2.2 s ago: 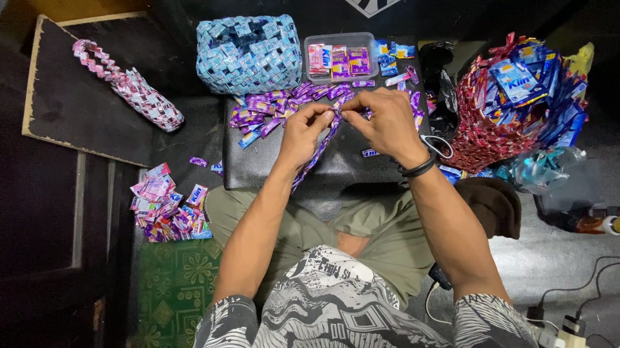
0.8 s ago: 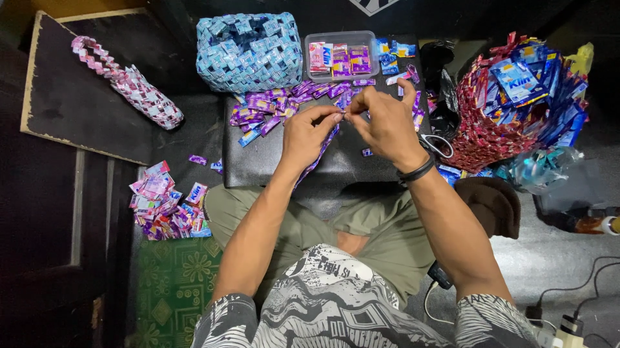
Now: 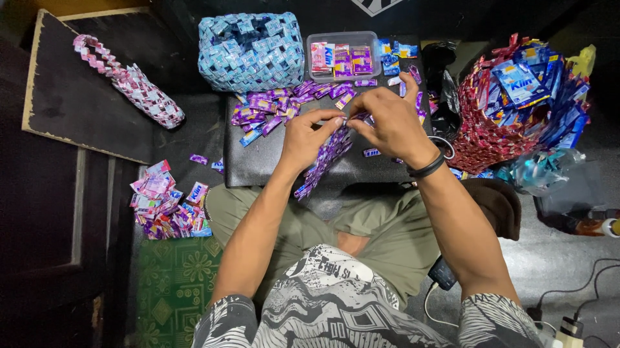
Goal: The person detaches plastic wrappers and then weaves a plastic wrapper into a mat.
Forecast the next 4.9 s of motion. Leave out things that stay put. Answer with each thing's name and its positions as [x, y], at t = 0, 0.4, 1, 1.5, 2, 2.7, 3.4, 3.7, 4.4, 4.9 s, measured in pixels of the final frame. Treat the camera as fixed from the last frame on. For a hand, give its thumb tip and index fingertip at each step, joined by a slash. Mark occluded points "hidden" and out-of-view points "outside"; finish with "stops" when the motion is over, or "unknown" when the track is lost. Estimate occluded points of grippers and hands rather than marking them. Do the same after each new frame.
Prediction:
purple woven wrapper mat: [326, 155] [327, 156] [323, 156] [323, 159] [326, 157] [337, 153] [329, 161] [334, 158] [347, 154] [346, 152]
left hand: [339, 118]/[340, 113] [341, 118]/[343, 113] [345, 126]/[340, 112] [349, 126]/[345, 115] [344, 126]/[347, 116] [351, 128]/[348, 118] [340, 139]/[345, 127] [344, 136]/[340, 133] [354, 136]/[359, 123] [351, 126]/[351, 125]
right hand: [348, 121]/[352, 113] [348, 121]/[354, 113] [349, 122]/[352, 112] [354, 122]/[354, 121] [358, 122]/[362, 120] [358, 122]/[363, 122] [355, 139]/[359, 125] [354, 133]/[357, 127] [364, 128]/[366, 128] [362, 127]/[365, 125]

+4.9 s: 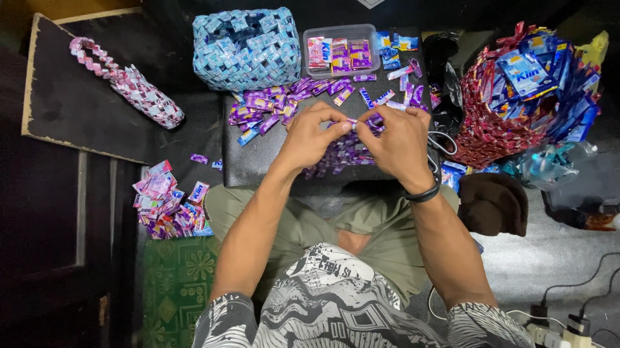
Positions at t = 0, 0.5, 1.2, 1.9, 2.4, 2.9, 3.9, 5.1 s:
left hand: [348, 124]/[348, 123] [345, 121]/[345, 117] [347, 122]/[345, 119] [344, 126]/[346, 121] [340, 122]/[343, 118] [346, 124]/[344, 109] [345, 122]/[345, 122] [335, 122]/[338, 120]

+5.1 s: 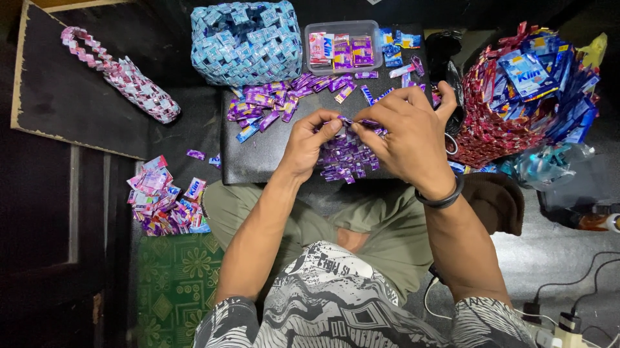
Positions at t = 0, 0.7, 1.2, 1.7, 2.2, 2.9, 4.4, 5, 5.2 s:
purple woven wrapper mat: [347, 152] [348, 150] [349, 150] [352, 146] [353, 103] [347, 144] [352, 146] [358, 146] [357, 151]
left hand: [339, 121]/[342, 119] [348, 124]/[345, 112] [348, 123]/[349, 115] [350, 128]/[347, 123] [359, 129]/[363, 136] [341, 122]/[308, 83] [342, 126]/[321, 103] [343, 125]/[325, 103] [342, 126]/[325, 100]
right hand: [360, 125]/[360, 122] [359, 124]/[363, 111] [368, 129]/[368, 116] [365, 123]/[366, 113] [365, 136]/[363, 138] [375, 135]/[373, 141] [376, 131]/[378, 131] [388, 124]/[387, 128] [385, 125]/[385, 128]

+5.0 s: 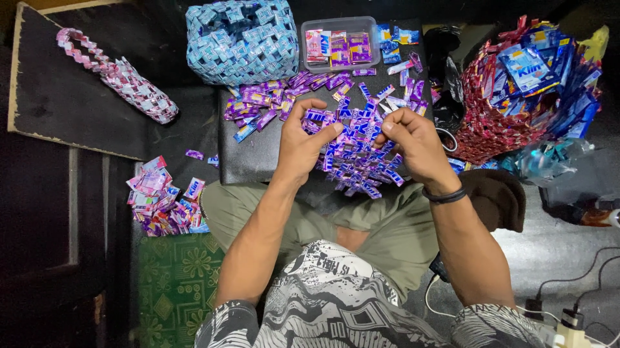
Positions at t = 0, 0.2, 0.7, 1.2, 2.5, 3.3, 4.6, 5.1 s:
purple woven wrapper mat: [355, 147] [353, 151] [356, 164] [352, 163] [350, 172] [349, 169] [328, 135] [326, 126]
left hand: [338, 125]/[321, 103] [337, 126]/[320, 101] [351, 157]/[364, 103] [349, 126]/[350, 131] [350, 124]/[355, 128] [348, 118]/[349, 112] [323, 84]/[320, 55] [315, 111]/[310, 108]
right hand: [384, 124]/[384, 127] [381, 125]/[382, 128] [366, 131]/[366, 136] [359, 136]/[359, 137] [366, 139]/[361, 133] [373, 132]/[369, 127] [347, 101]/[345, 100] [354, 100]/[353, 99]

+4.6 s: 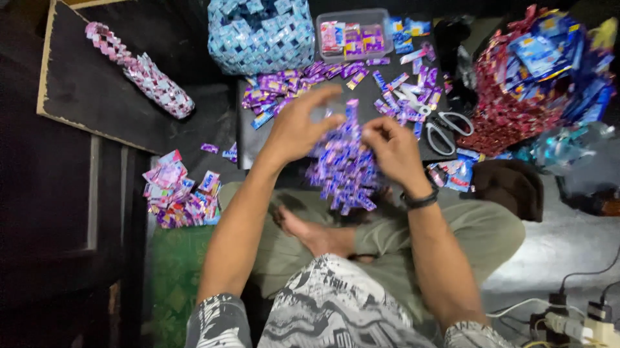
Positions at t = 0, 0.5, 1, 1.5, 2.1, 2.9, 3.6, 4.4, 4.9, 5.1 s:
purple woven wrapper mat: [344, 162] [342, 151] [345, 146] [341, 146] [339, 147] [333, 151] [325, 160] stops
folded purple wrapper strip: hidden hidden hidden hidden hidden [394, 150] [342, 130] [315, 133] stops
left hand: [343, 117]/[341, 88] [333, 135]/[327, 132] [331, 139]/[320, 113] [330, 141]/[323, 110] [338, 136]/[334, 117] [325, 136]/[327, 129] [325, 146]/[320, 140] [323, 149]/[311, 136] [319, 143]/[318, 146] [318, 144]/[317, 139]
right hand: [365, 131]/[363, 130] [372, 127]/[370, 125] [379, 134]/[377, 134] [374, 148]/[374, 148] [373, 151]/[374, 151] [395, 158]/[398, 148] [345, 131]/[344, 129] [319, 129]/[322, 131] [315, 130]/[324, 130] [323, 126]/[323, 128]

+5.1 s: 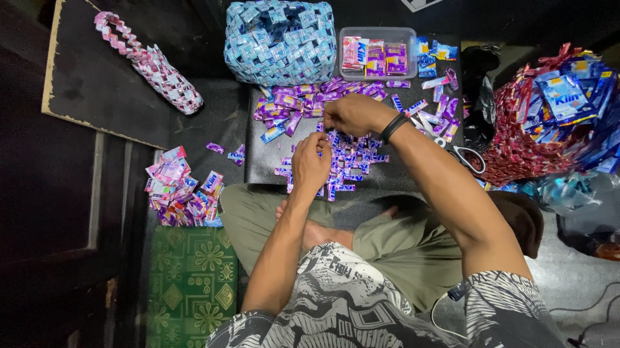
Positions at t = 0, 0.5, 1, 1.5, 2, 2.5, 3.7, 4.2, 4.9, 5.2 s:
folded purple wrapper strip: [325, 131] [331, 130] [338, 133] [338, 141] [339, 140] [338, 137] [338, 139] [339, 140] [345, 144] [346, 143]
left hand: [327, 145]/[326, 139] [331, 141]/[329, 140] [333, 143]/[331, 142] [334, 143]/[334, 141] [335, 144]/[335, 143] [334, 143]/[333, 142] [335, 144]/[335, 142] [336, 145]/[336, 143] [340, 148]/[343, 142] [342, 150]/[344, 141]
right hand: [333, 126]/[332, 127] [336, 121]/[335, 123] [346, 120]/[344, 114] [344, 143]/[342, 137] [343, 143]/[346, 140] [340, 145]/[342, 137] [340, 145]/[346, 139] [340, 148]/[345, 142] [349, 142]/[347, 143] [348, 143]/[348, 143]

